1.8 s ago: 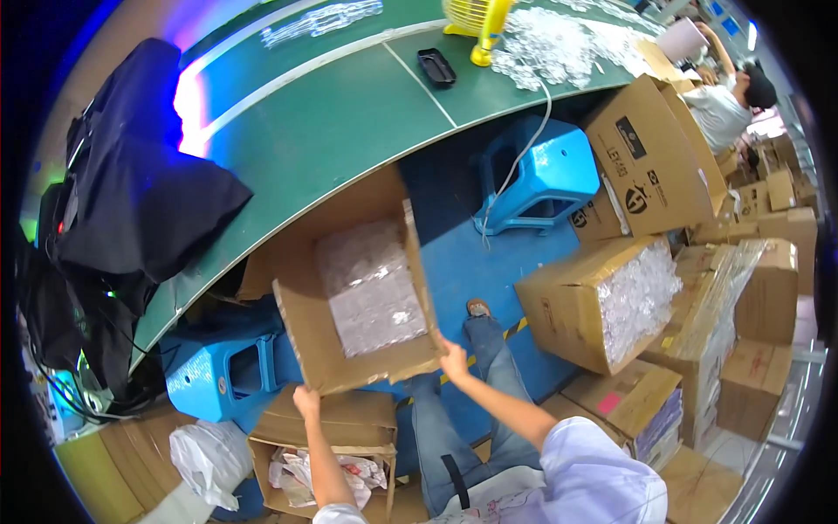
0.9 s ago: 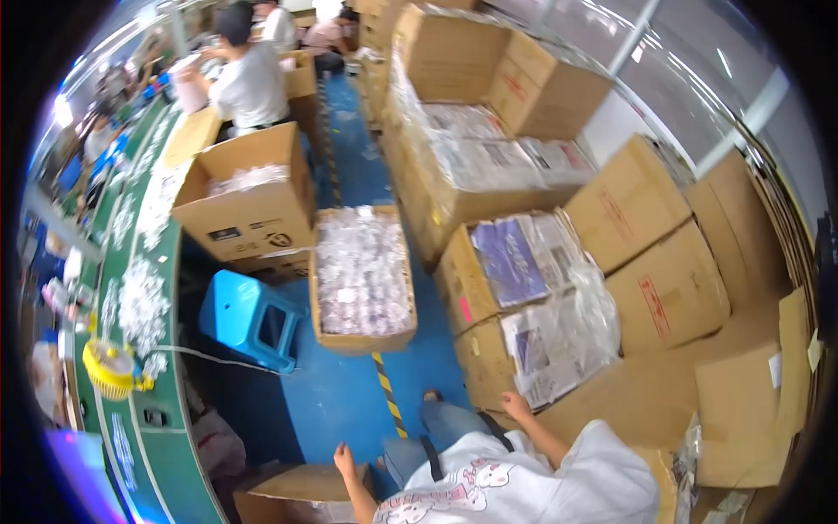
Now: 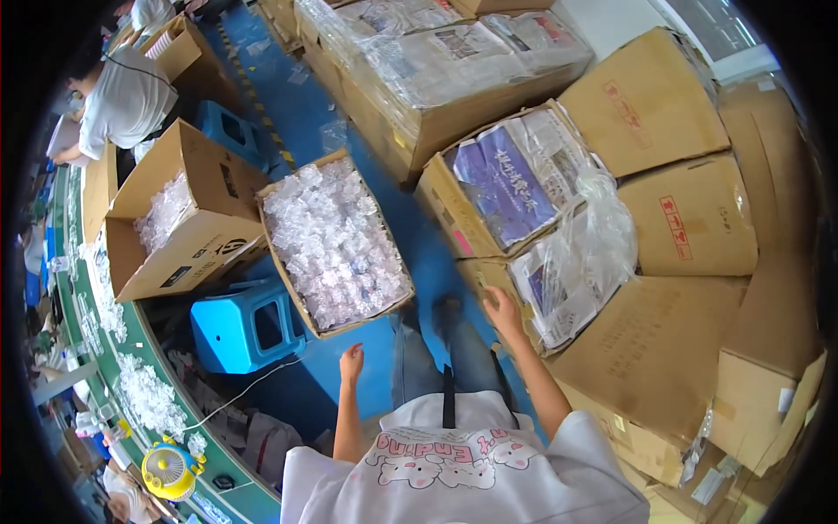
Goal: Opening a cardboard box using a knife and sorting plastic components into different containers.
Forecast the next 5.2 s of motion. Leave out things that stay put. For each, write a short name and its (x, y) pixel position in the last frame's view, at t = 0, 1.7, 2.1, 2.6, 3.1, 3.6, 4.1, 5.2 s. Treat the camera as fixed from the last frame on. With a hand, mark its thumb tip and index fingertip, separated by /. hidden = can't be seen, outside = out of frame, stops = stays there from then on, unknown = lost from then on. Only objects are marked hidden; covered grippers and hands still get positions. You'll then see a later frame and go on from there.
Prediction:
left hand: (360, 350)/(361, 344) (498, 292)/(501, 286) (492, 284)/(489, 282) (487, 281)/(482, 282) (489, 281)/(486, 282) (489, 291)/(491, 288) (476, 248)/(475, 244) (440, 210)/(436, 219)
right hand: (486, 304)/(489, 291) (509, 336)/(525, 328) (511, 336)/(515, 332) (499, 338)/(497, 338) (485, 375)/(489, 375) (506, 347)/(505, 339) (487, 331)/(487, 326) (480, 253)/(480, 252)

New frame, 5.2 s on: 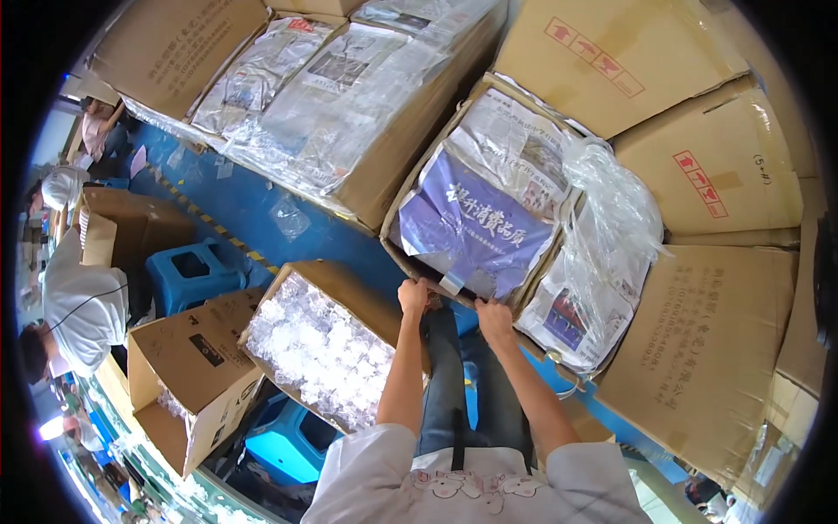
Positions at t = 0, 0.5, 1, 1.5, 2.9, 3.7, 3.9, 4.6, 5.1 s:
cardboard box heaped with clear plastic parts: (325, 345) (325, 345) (325, 345) (325, 345) (331, 352) (274, 310) (261, 300) (270, 298) (269, 292)
left hand: (421, 279)/(422, 288) (420, 270)/(390, 259) (382, 240)/(381, 241) (389, 241)/(389, 244) (334, 409)/(329, 409) (295, 386)/(292, 386) (322, 427)/(318, 423) (348, 402)/(344, 394) (399, 290)/(382, 266)
right hand: (483, 309)/(482, 306) (487, 310)/(487, 307) (475, 315)/(476, 320) (478, 309)/(483, 314) (382, 320)/(388, 312) (322, 287)/(314, 261) (339, 306)/(334, 280) (358, 310)/(354, 290) (500, 307)/(489, 312)

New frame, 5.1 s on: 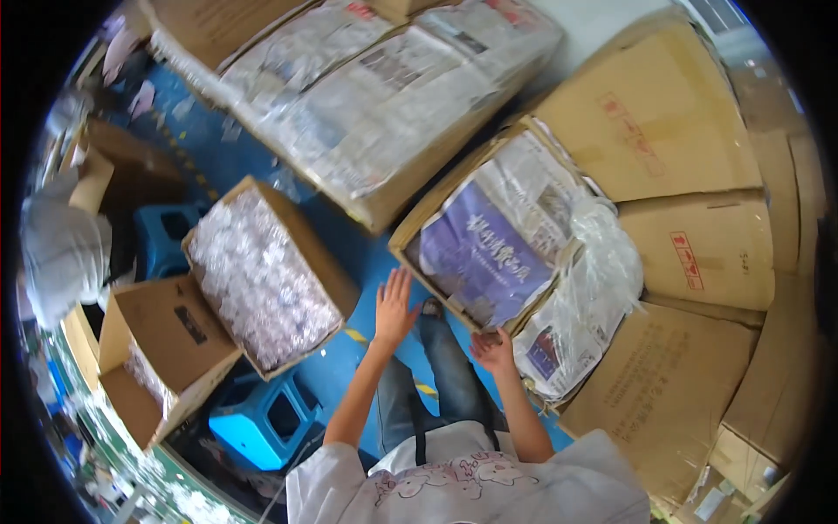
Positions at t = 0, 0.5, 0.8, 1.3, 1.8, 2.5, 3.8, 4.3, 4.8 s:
cardboard box covered with purple newspaper: (498, 233) (503, 228) (505, 233) (512, 234) (506, 237) (499, 223) (484, 240) (489, 245) (490, 251)
left hand: (415, 299)/(405, 274) (400, 260)/(395, 265) (393, 263)/(389, 266) (398, 263)/(392, 268) (404, 258)/(404, 238) (379, 234)/(374, 234) (367, 273)/(358, 278) (395, 300)/(393, 303) (388, 315)/(392, 324)
right hand: (496, 330)/(484, 332) (482, 340)/(475, 340) (479, 342)/(474, 344) (483, 344)/(479, 351) (483, 351)/(487, 356) (475, 340)/(475, 350) (469, 357)/(467, 364) (463, 347)/(453, 348) (458, 362)/(453, 370)

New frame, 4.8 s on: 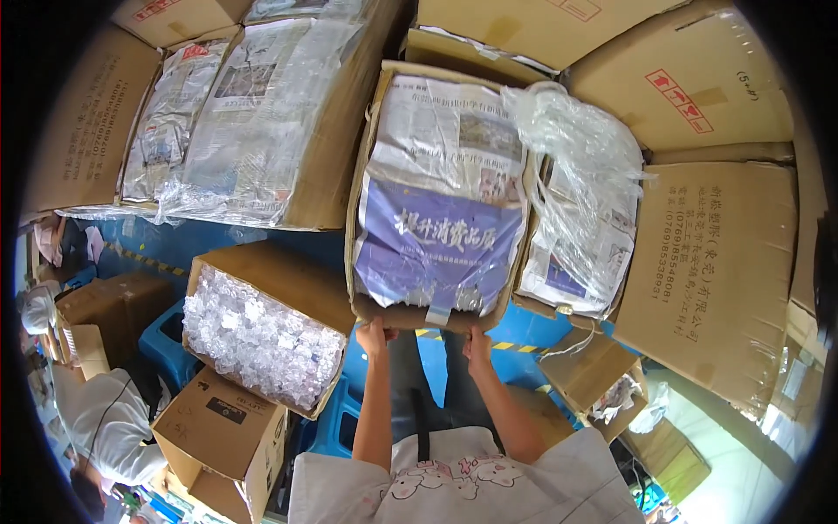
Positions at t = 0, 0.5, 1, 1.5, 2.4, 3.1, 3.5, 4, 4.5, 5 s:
cardboard box covered with purple newspaper: (443, 196) (431, 218) (423, 220) (440, 224) (443, 207) (419, 257) (426, 230) (429, 231) (425, 236) (423, 239)
left hand: (376, 317)/(385, 322) (383, 336)/(389, 337) (424, 329)/(424, 327) (464, 336)/(448, 333) (471, 327)/(455, 325) (412, 354)/(391, 348) (385, 342)/(384, 337) (384, 333)/(382, 331) (386, 338)/(386, 341) (351, 329)/(341, 320)
right hand: (471, 325)/(470, 336) (473, 338)/(470, 351) (467, 106)/(464, 89) (389, 90)/(388, 78) (390, 92)/(396, 82) (465, 326)/(463, 313) (479, 344)/(476, 335) (469, 336)/(471, 331) (468, 333)/(469, 331) (492, 329)/(497, 321)

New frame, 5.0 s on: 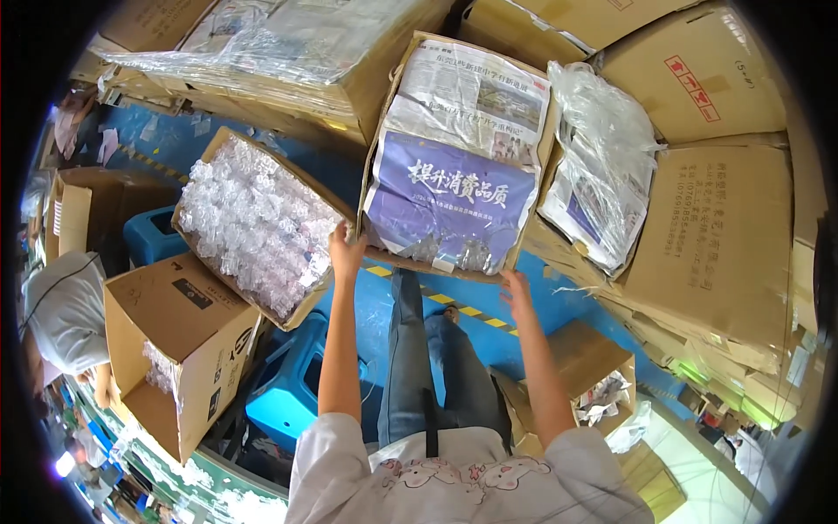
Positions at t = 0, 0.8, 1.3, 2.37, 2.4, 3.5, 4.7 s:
cardboard box heaped with clear plastic parts: (262, 225) (262, 225) (262, 225) (259, 211) (251, 213) (262, 196) (262, 196)
left hand: (357, 236)/(349, 226) (363, 252)/(360, 257) (370, 261)/(369, 269) (311, 263)/(314, 251) (303, 259)/(307, 246) (372, 259)/(369, 262) (365, 276)/(374, 275)
right hand: (504, 274)/(507, 274) (503, 267)/(510, 284) (506, 278)/(508, 296) (476, 281)/(465, 290) (473, 281)/(461, 290) (501, 281)/(500, 291) (475, 314)/(475, 324)

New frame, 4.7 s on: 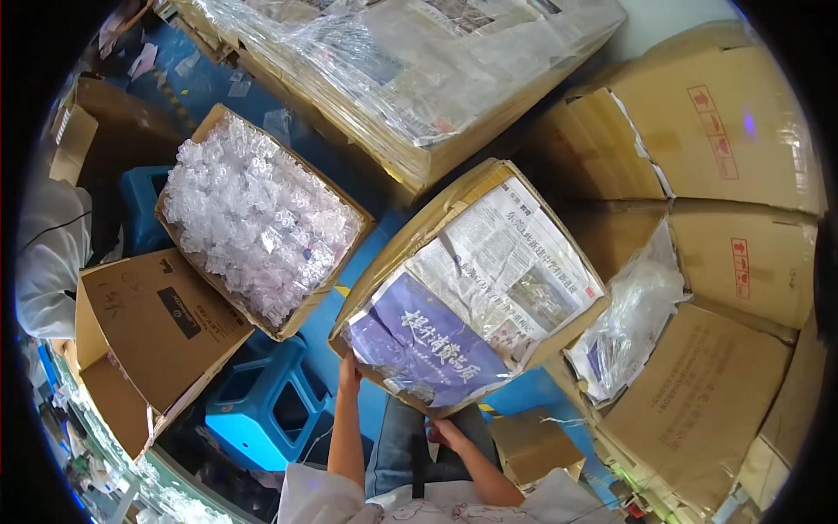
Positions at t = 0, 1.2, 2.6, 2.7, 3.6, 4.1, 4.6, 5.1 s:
cardboard box covered with purple newspaper: (469, 291) (450, 324) (430, 338) (430, 335) (446, 355) (431, 349) (433, 337) (433, 338)
left hand: (349, 349)/(358, 347) (377, 372)/(384, 376) (439, 395)/(428, 389) (448, 392)/(441, 387) (460, 386)/(467, 385) (457, 392)/(449, 388) (469, 388)/(472, 385) (472, 390)/(479, 388)
right hand: (433, 415)/(430, 422) (455, 170)/(451, 180) (358, 345)/(351, 336) (357, 337)/(350, 330) (375, 333)/(380, 329) (359, 340)/(362, 335) (357, 346)/(360, 341) (354, 338)/(357, 332)

